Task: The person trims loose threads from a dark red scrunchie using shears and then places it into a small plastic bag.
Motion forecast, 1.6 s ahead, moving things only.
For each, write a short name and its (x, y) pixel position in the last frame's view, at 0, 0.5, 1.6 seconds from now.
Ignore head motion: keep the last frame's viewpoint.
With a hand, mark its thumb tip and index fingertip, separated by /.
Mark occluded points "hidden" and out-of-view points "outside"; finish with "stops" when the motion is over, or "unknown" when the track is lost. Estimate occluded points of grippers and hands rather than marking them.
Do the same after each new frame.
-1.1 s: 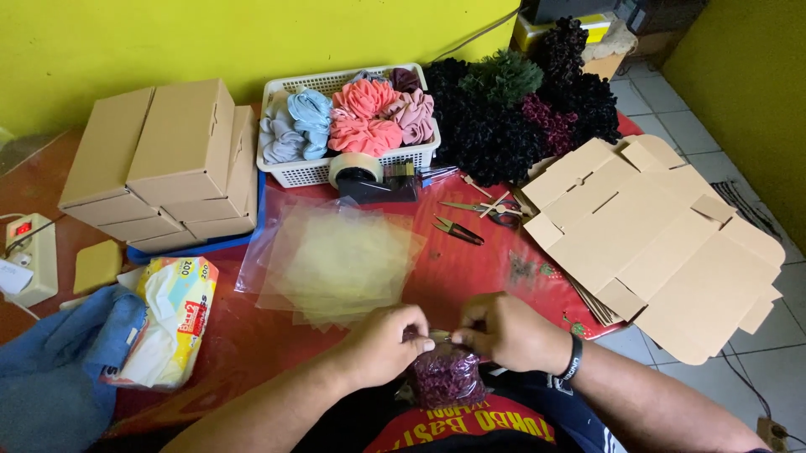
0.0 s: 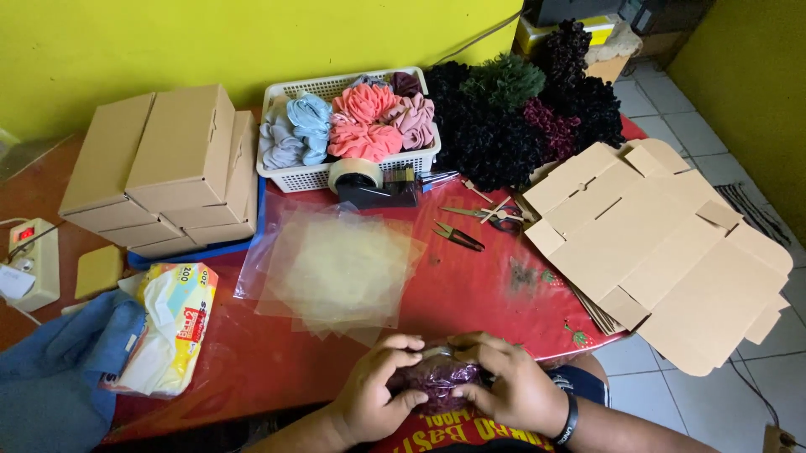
dark red scrunchie in small clear plastic bag: (441, 377) (446, 370) (439, 359)
left hand: (428, 393)/(417, 360) (442, 356)/(462, 322) (436, 409)/(454, 319)
right hand: (452, 394)/(454, 360) (477, 378)/(461, 351) (462, 351)/(451, 342)

